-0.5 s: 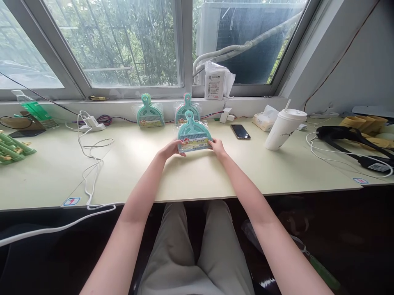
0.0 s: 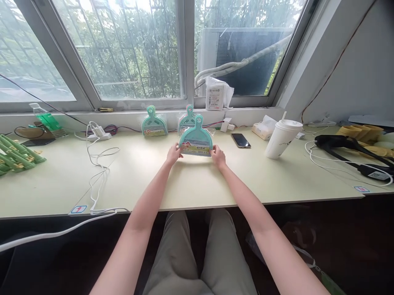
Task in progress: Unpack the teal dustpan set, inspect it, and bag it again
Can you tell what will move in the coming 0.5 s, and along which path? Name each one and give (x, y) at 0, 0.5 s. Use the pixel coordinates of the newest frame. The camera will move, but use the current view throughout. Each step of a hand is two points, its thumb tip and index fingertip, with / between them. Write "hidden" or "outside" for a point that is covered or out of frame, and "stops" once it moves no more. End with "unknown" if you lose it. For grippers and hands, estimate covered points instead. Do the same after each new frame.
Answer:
bagged teal dustpan set: (196, 139) (163, 139)
left hand: (185, 146)/(184, 147) (152, 146)/(153, 147)
right hand: (211, 150)/(210, 148) (179, 148)/(180, 147)

